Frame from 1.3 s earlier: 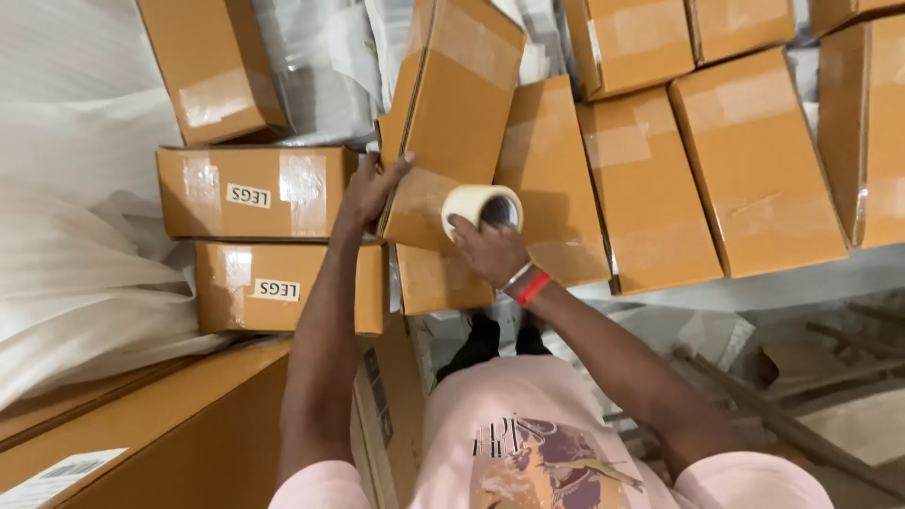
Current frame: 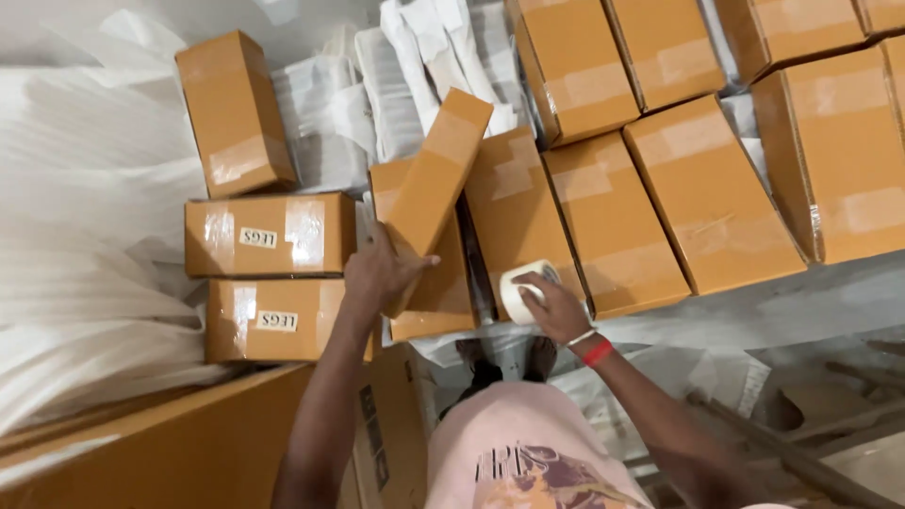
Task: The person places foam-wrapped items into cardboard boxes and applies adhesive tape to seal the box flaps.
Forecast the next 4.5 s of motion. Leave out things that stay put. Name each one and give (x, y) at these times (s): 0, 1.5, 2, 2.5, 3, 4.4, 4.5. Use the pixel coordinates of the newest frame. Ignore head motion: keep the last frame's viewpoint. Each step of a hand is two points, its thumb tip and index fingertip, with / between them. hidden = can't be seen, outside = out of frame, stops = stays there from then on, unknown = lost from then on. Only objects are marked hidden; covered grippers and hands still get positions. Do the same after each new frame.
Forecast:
roll of clear packing tape: (529, 290) (522, 323) (351, 390) (380, 388) (348, 359) (357, 261) (432, 300)
slim brown cardboard box: (433, 191) (424, 215) (411, 202) (496, 230) (434, 89) (296, 108) (296, 108)
left hand: (438, 261)/(369, 221) (481, 328)/(500, 322) (366, 285)/(326, 271) (404, 298)/(387, 287) (358, 286)/(329, 274) (419, 258)/(423, 201) (489, 265)/(504, 236)
right hand: (521, 292)/(515, 281) (531, 364)/(573, 274) (473, 312)/(473, 291) (509, 272)/(520, 252) (481, 162)/(473, 162) (512, 259)/(480, 264) (493, 254)/(487, 220)

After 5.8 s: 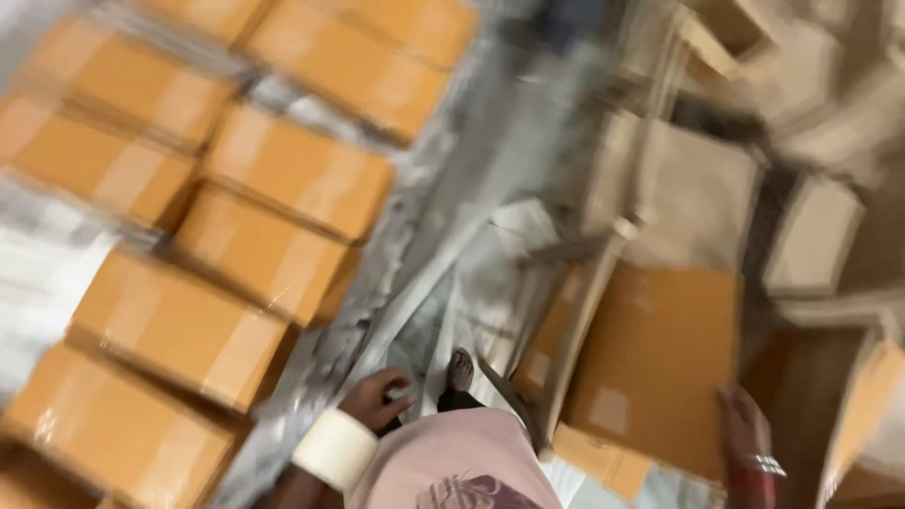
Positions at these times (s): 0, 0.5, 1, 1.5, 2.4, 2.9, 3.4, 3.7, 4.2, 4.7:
roll of clear packing tape: (335, 450) (327, 508) outside outside hidden hidden hidden hidden outside outside
slim brown cardboard box: (658, 365) (667, 221) (185, 377) (118, 430) (230, 429) (221, 421) (211, 413) (136, 439) (109, 433) (70, 415)
white foam-wrapped item: (22, 255) (22, 255) (22, 255) (22, 255) (22, 255) (5, 251) outside outside outside outside
left hand: (412, 398)/(409, 380) (394, 448)/(393, 414) outside outside outside unknown
right hand: (721, 391)/(734, 389) (613, 247)/(612, 236) (119, 428)/(129, 404) outside (55, 265)/(46, 246) (47, 272)/(47, 231) outside/(7, 235) outside outside (28, 508)/outside

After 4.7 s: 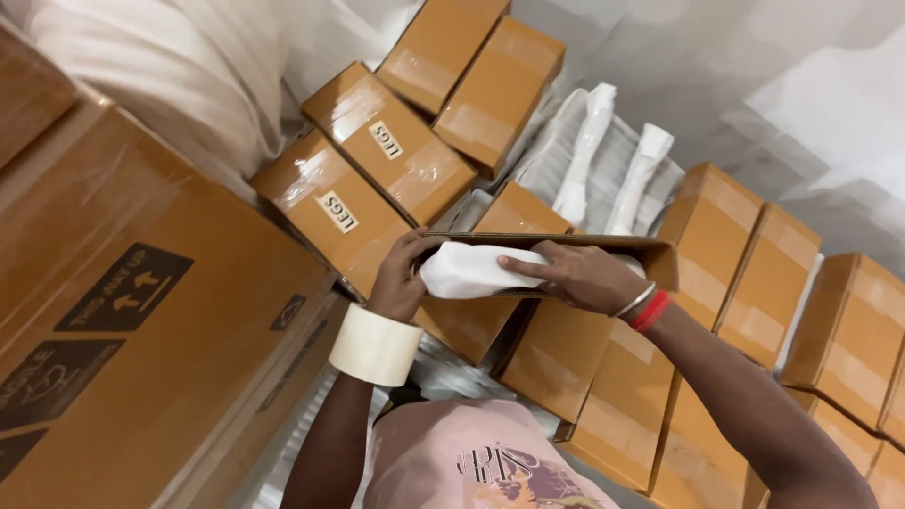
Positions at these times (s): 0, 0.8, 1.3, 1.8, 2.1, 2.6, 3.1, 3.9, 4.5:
roll of clear packing tape: (375, 345) (387, 352) (383, 349) (390, 351) (383, 362) (373, 309) (382, 316) (385, 317) (383, 338)
slim brown cardboard box: (552, 266) (567, 258) (547, 260) (554, 259) (555, 255) (565, 268) (539, 260) (535, 264) (525, 271)
white foam-wrapped item: (502, 270) (540, 269) (522, 284) (506, 275) (517, 267) (558, 273) (521, 276) (511, 276) (507, 278)
left hand: (437, 264)/(442, 242) (431, 276)/(446, 240) (430, 278)/(449, 241) (432, 268)/(443, 232) (433, 260)/(410, 243) (487, 333)/(470, 283) (492, 288)/(458, 245) (494, 289)/(465, 237) (487, 291)/(453, 248)
right hand: (548, 289)/(502, 253) (524, 265)/(488, 253) (598, 299)/(593, 289) (556, 282)/(567, 283) (478, 274)/(485, 234) (482, 284)/(490, 240) (637, 284)/(672, 277) (652, 279)/(611, 286) (630, 300)/(602, 243)

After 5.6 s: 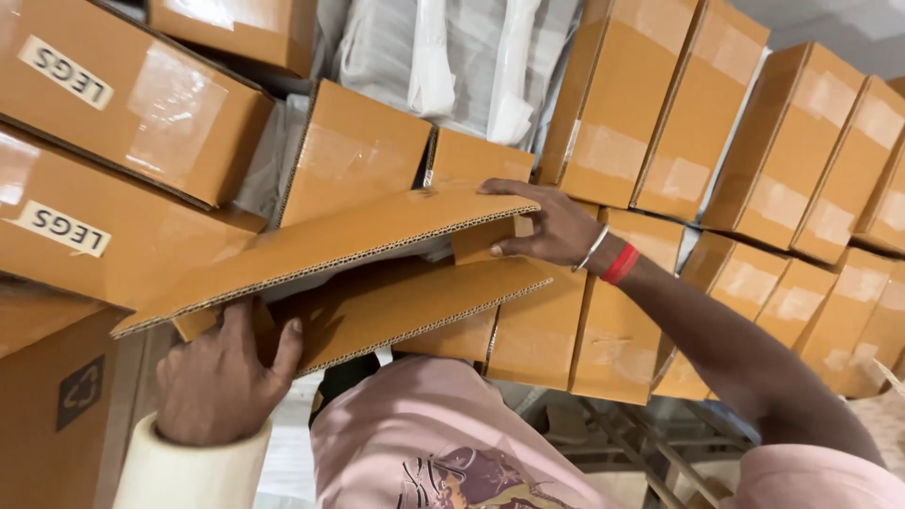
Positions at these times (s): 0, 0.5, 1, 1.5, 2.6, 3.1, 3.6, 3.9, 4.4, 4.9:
roll of clear packing tape: (191, 474) (238, 443) (221, 405) (224, 369) (266, 421) (278, 370) (264, 346) (379, 167) (477, 190) (487, 204)
slim brown cardboard box: (361, 276) (361, 268) (365, 255) (367, 236) (392, 251) (393, 258) (364, 265) (382, 290) (394, 284) (394, 284)
left hand: (292, 322)/(245, 300) (379, 331)/(340, 310) (344, 300)/(370, 275) (361, 308)/(369, 244) (411, 363)/(413, 342) (402, 310)/(361, 227) (410, 296)/(359, 201) (477, 95)/(476, 91) (426, 185)/(412, 155) (465, 153)/(467, 155)
right hand: (492, 253)/(482, 187) (505, 247)/(501, 178) (506, 229)/(511, 193) (509, 211)/(513, 206) (440, 280)/(435, 261) (584, 328)/(548, 319) (523, 216)/(502, 236) (415, 296)/(457, 207) (450, 237)/(512, 187) (503, 264)/(509, 190)

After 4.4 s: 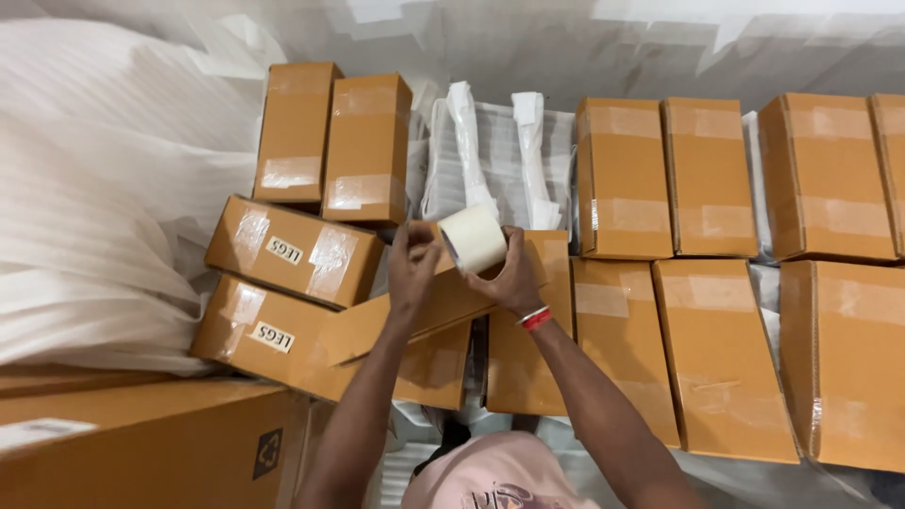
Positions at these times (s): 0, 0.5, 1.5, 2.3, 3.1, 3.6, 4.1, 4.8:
roll of clear packing tape: (472, 239) (481, 246) (519, 303) (525, 310) (519, 325) (516, 338) (514, 335) (527, 357)
slim brown cardboard box: (431, 301) (431, 301) (431, 301) (448, 323) (425, 319) (433, 313) (435, 309) (438, 292)
left hand: (439, 243)/(429, 230) (462, 221)/(465, 223) (496, 253)/(474, 238) (520, 261)/(525, 285) (487, 333)/(459, 276) (483, 330)/(461, 275) (502, 333)/(493, 276) (556, 341)/(559, 334)
right hand: (462, 274)/(496, 232) (491, 273)/(492, 233) (520, 294)/(527, 272) (528, 303)/(537, 279) (513, 317)/(512, 311) (509, 330)/(509, 318) (505, 322)/(509, 319) (532, 363)/(538, 329)

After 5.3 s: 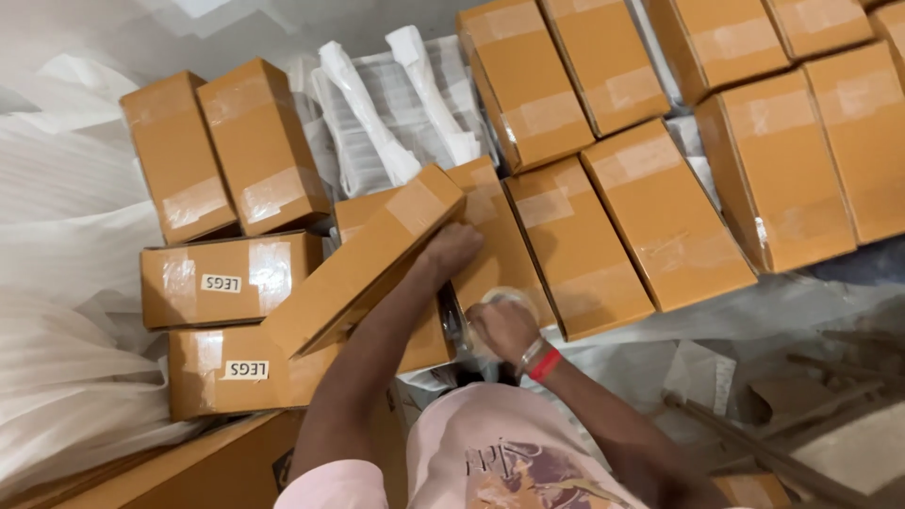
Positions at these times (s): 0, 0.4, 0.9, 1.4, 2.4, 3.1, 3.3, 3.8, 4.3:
roll of clear packing tape: (506, 314) (502, 326) (448, 234) (442, 277) (520, 272) (396, 370) (371, 358) (367, 329) (372, 320)
slim brown cardboard box: (365, 263) (365, 263) (383, 248) (398, 243) (410, 269) (394, 256) stops
left hand: (465, 252)/(461, 255) (460, 260)/(471, 240) (428, 167)/(403, 178) (430, 171)/(406, 191) (435, 174)/(410, 173) (277, 296)/(281, 310) (284, 299)/(286, 312) (310, 297)/(303, 303) (315, 303)/(304, 306)
right hand: (471, 319)/(472, 317) (500, 315)/(491, 301) (460, 212)/(464, 206) (453, 257)/(449, 253) (542, 240)/(525, 237) (405, 388)/(379, 341) (373, 364)/(362, 340) (367, 325)/(362, 306) (374, 319)/(372, 298)

